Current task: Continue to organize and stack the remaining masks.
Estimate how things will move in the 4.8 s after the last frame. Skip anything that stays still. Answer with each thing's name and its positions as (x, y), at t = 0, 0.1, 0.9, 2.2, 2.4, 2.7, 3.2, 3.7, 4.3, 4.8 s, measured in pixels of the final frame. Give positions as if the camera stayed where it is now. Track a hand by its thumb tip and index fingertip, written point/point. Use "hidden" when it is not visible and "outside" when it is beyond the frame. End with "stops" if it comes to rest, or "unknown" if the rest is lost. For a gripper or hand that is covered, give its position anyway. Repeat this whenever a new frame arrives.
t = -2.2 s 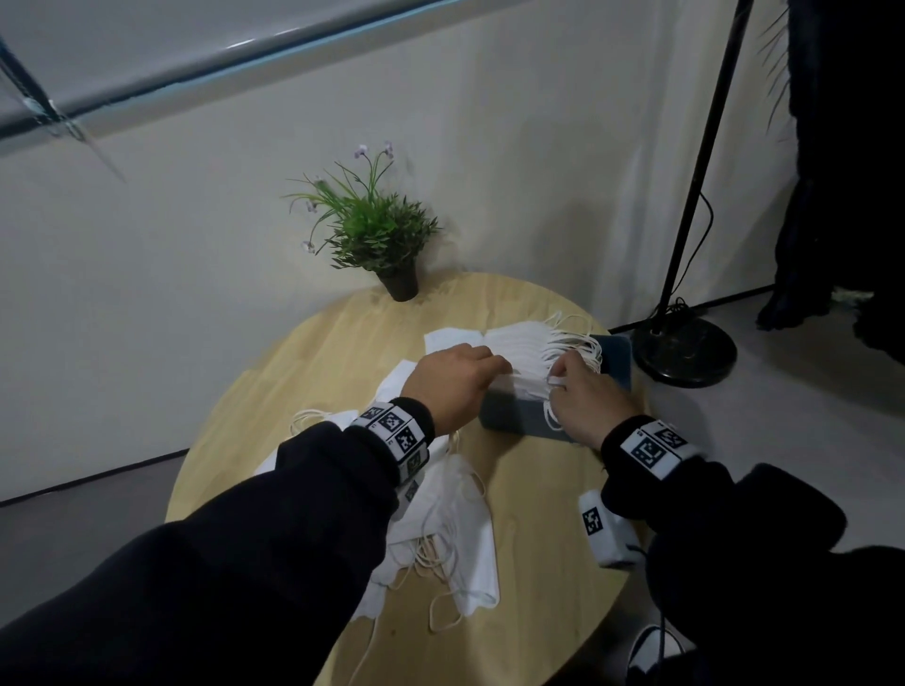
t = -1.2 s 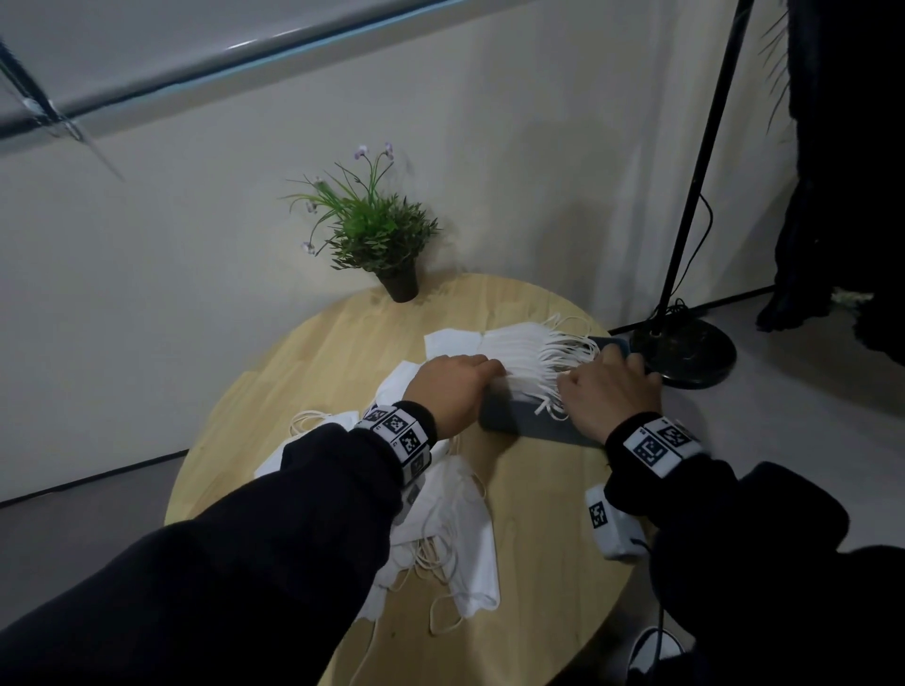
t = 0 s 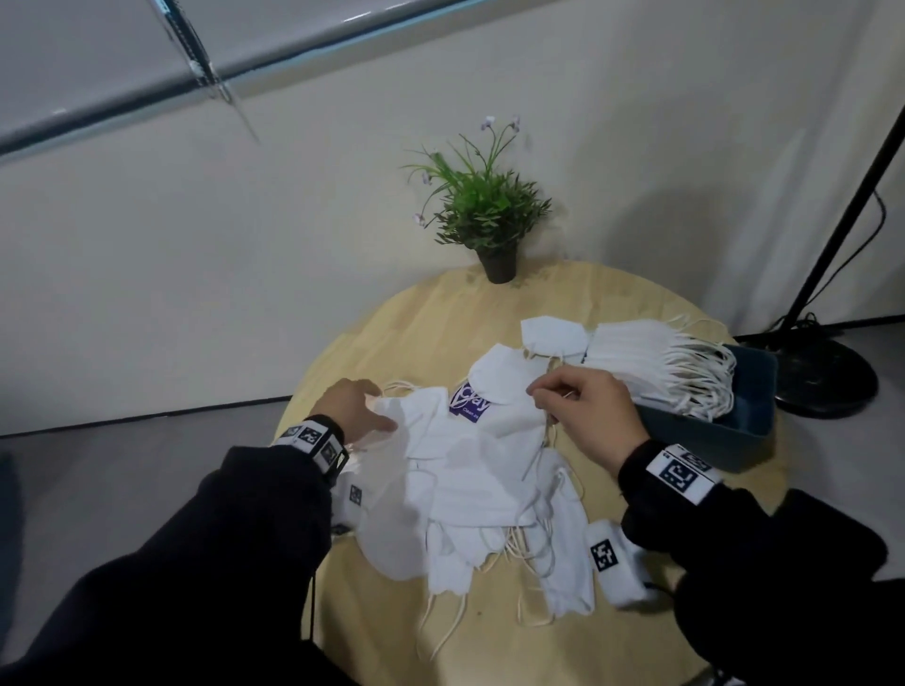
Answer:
white folded mask: (400, 416) (403, 418) (585, 374) (580, 392) (593, 393) (556, 375) (543, 383) (550, 436) (517, 367) (627, 378)
left hand: (392, 428)/(375, 396) (401, 452)/(378, 403) (494, 363)/(495, 350) (495, 464)/(511, 393) (483, 397)/(478, 383) (555, 375)/(542, 362) (513, 372)/(520, 362) (519, 440)/(530, 355) (495, 392)/(497, 382) (579, 358)/(592, 349)
right hand: (540, 395)/(531, 394) (537, 397)/(528, 396) (602, 371)/(597, 358) (596, 385)/(590, 377) (601, 382)/(608, 366) (574, 368)/(573, 367) (570, 408)/(577, 357) (586, 421)/(606, 420) (655, 402)/(646, 407) (692, 404)/(684, 402)

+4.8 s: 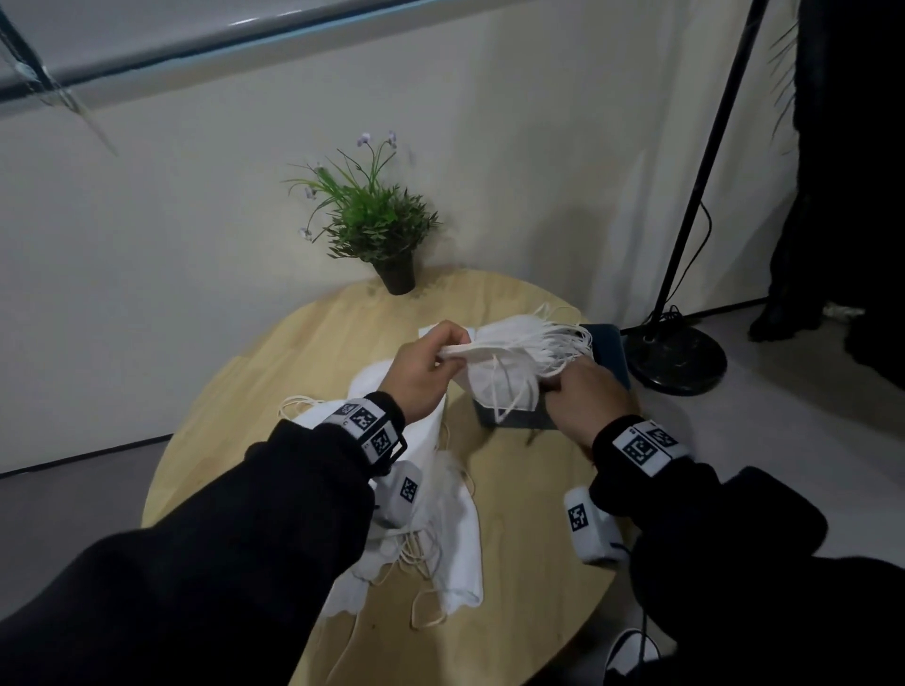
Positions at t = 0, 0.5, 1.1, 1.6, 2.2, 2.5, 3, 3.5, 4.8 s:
dark blue plastic box: (544, 406) (544, 406) (544, 406) (544, 406) (544, 406) (544, 406) (544, 406) (544, 406) (513, 449)
stack of folded white masks: (534, 339) (534, 339) (528, 347) (529, 349) (517, 359) (522, 361) (521, 365) (509, 372) (509, 395)
white folded mask: (499, 375) (515, 376) (525, 375) (532, 384) (531, 388) hidden hidden hidden hidden
left hand: (457, 360)/(465, 351) (480, 367)/(489, 356) (506, 386)/(524, 368) (492, 395)/(510, 380) (498, 395)/(509, 392) (480, 389)/(491, 377) (489, 370)/(500, 362) (454, 370)/(455, 366) (486, 429)/(487, 351)
right hand: (556, 394)/(553, 392) (547, 380)/(565, 369) (523, 379)/(551, 333) (585, 375)/(581, 361) (548, 351)/(553, 377) (540, 368)/(548, 387) (556, 368)/(555, 382) (538, 342)/(550, 365) (536, 348)/(526, 373)

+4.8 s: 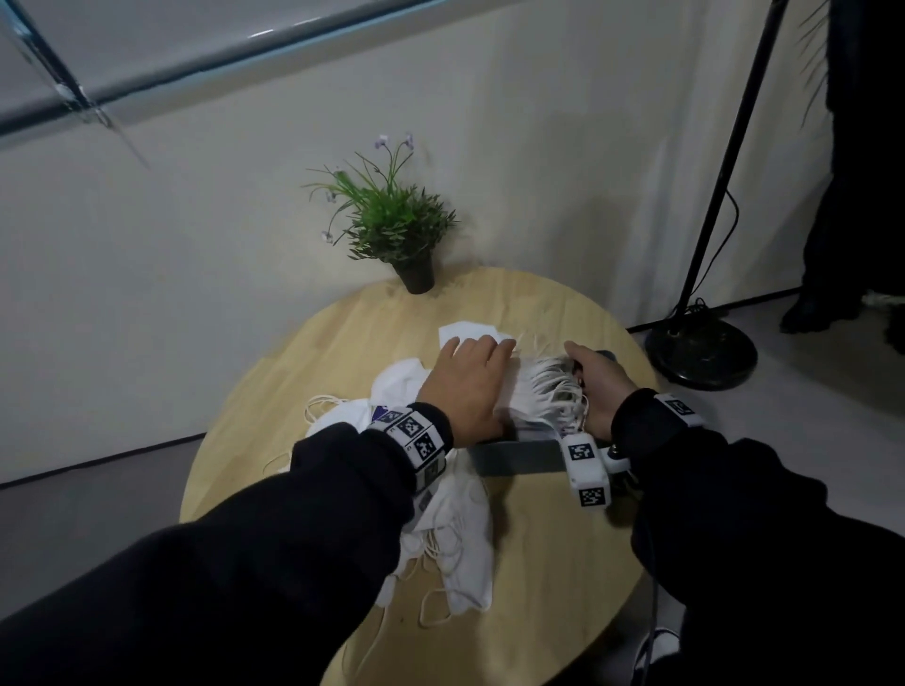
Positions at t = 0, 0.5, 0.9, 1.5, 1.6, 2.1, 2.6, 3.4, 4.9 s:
dark blue plastic box: (537, 446) (537, 454) (533, 457) (532, 460) (531, 459) (526, 461) (540, 441) stops
stack of folded white masks: (532, 392) (534, 393) (516, 402) (515, 404) (513, 403) (515, 405) (518, 410) (535, 403) (507, 391)
left hand: (509, 426)/(508, 348) (556, 443)/(510, 347) (462, 365)/(479, 381) (465, 385)/(480, 405) (460, 383)/(475, 404) (455, 390)/(478, 413) (501, 409)/(465, 383) (505, 417)/(518, 409) (469, 390)/(483, 382)
right hand: (557, 345)/(547, 369) (552, 344)/(543, 374) (543, 344)/(531, 380) (558, 347)/(528, 386) (564, 347)/(540, 382) (547, 347)/(531, 389) (530, 365)/(542, 400) (593, 427)/(579, 420) (518, 401)/(536, 416)

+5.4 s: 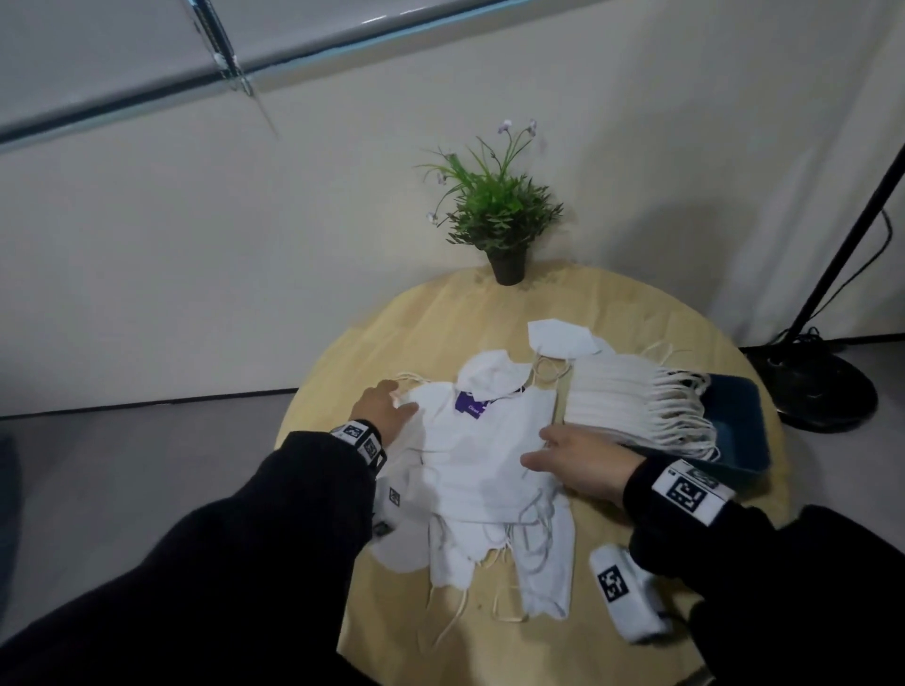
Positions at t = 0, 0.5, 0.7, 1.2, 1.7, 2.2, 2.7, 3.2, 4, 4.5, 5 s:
white folded mask: hidden (486, 376) (477, 382) (506, 412) (549, 389) (698, 324) (661, 333) (565, 364) (556, 378) (546, 384) (530, 416)
white folded mask: (560, 338) (560, 338) (560, 338) (560, 338) (560, 338) (559, 339) (545, 357) (475, 343) (527, 385) (529, 388) (514, 415)
long white mask: (419, 413) (370, 365) (379, 386) (386, 386) (412, 405) stops
left hand: (417, 411)/(397, 391) (379, 355)/(377, 342) (386, 379)/(386, 355) (402, 371)/(379, 340) (425, 431)/(458, 400) (539, 360)/(539, 330) (527, 347)/(534, 342) (447, 314)/(446, 338) (481, 381)/(490, 350) (515, 386)/(527, 366) (509, 388)/(517, 372)
right hand: (520, 454)/(540, 426) (512, 463)/(519, 454) (467, 416)/(481, 408) (488, 417)/(523, 387) (568, 372)/(566, 345) (711, 338)/(731, 323) (681, 340)/(700, 324) (591, 368)/(580, 355) (572, 372)/(566, 347) (555, 395)/(568, 357) (541, 438)/(548, 413)

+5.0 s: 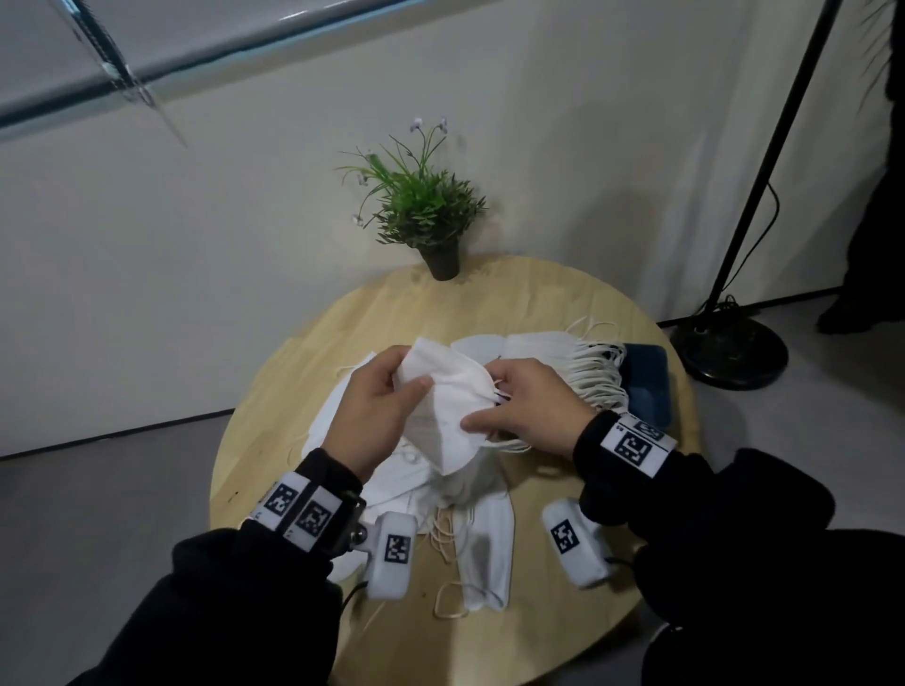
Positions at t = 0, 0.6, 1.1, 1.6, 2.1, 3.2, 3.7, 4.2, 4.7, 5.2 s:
dark blue plastic box: (632, 396) (632, 396) (632, 396) (632, 396) (632, 396) (632, 396) (632, 396) (589, 431) (584, 434) (575, 432)
stack of folded white masks: (566, 365) (566, 365) (566, 365) (566, 365) (566, 365) (564, 356) (560, 365) (562, 378) (561, 379) (574, 382)
white folded mask: (450, 403) (452, 429) (482, 366) (530, 366) (537, 364) (569, 386) hidden hidden hidden hidden
white folded mask: (444, 405) (447, 435) (478, 373) (531, 369) (538, 368) (569, 387) hidden hidden hidden hidden
left hand: (426, 378)/(433, 362) (416, 448)/(432, 425) (445, 389)/(447, 369) (490, 369)/(501, 354) (491, 370)/(500, 357) (512, 385)/(536, 377) (488, 403)/(523, 371) (514, 375)/(518, 398) (523, 384)/(497, 366) (554, 419)/(545, 329)
right hand: (462, 423)/(468, 398) (520, 363)/(528, 372) (566, 418)/(550, 419) (550, 408)/(571, 381) (564, 389)/(580, 401) (621, 388)/(620, 390) (614, 395)/(609, 369) (569, 342)/(575, 373) (572, 343)/(569, 366) (593, 329)/(583, 362)

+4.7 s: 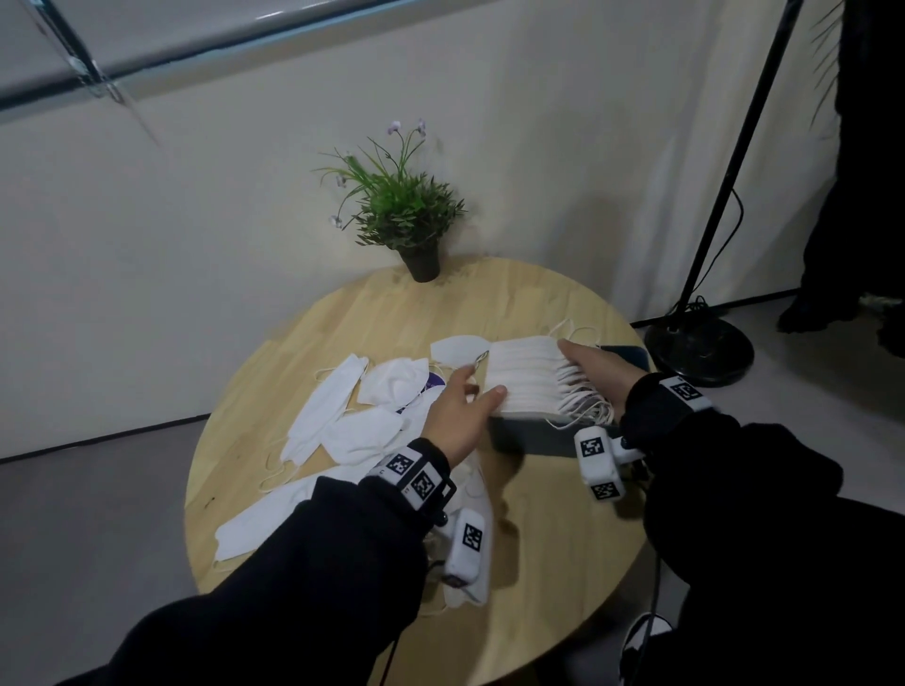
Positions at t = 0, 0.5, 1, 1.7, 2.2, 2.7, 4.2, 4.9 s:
stack of folded white masks: (537, 378) (550, 380) (555, 379) (543, 382) (525, 381) (513, 379) stops
long white mask: (324, 407) (324, 407) (324, 407) (324, 407) (324, 407) (324, 407) (305, 398) (306, 404)
left hand: (500, 383)/(475, 366) (531, 417)/(522, 329) (529, 401)/(532, 321) (542, 408)/(500, 335) (472, 382)/(487, 388) (373, 413)/(376, 405) (303, 441)/(281, 406) (379, 508)/(385, 446)
right hand: (548, 342)/(545, 366) (568, 329)/(559, 361) (575, 326)/(564, 358) (569, 332)/(558, 366) (558, 330)/(544, 363) (541, 315)/(548, 316) (422, 472)/(426, 418) (403, 491)/(415, 424)

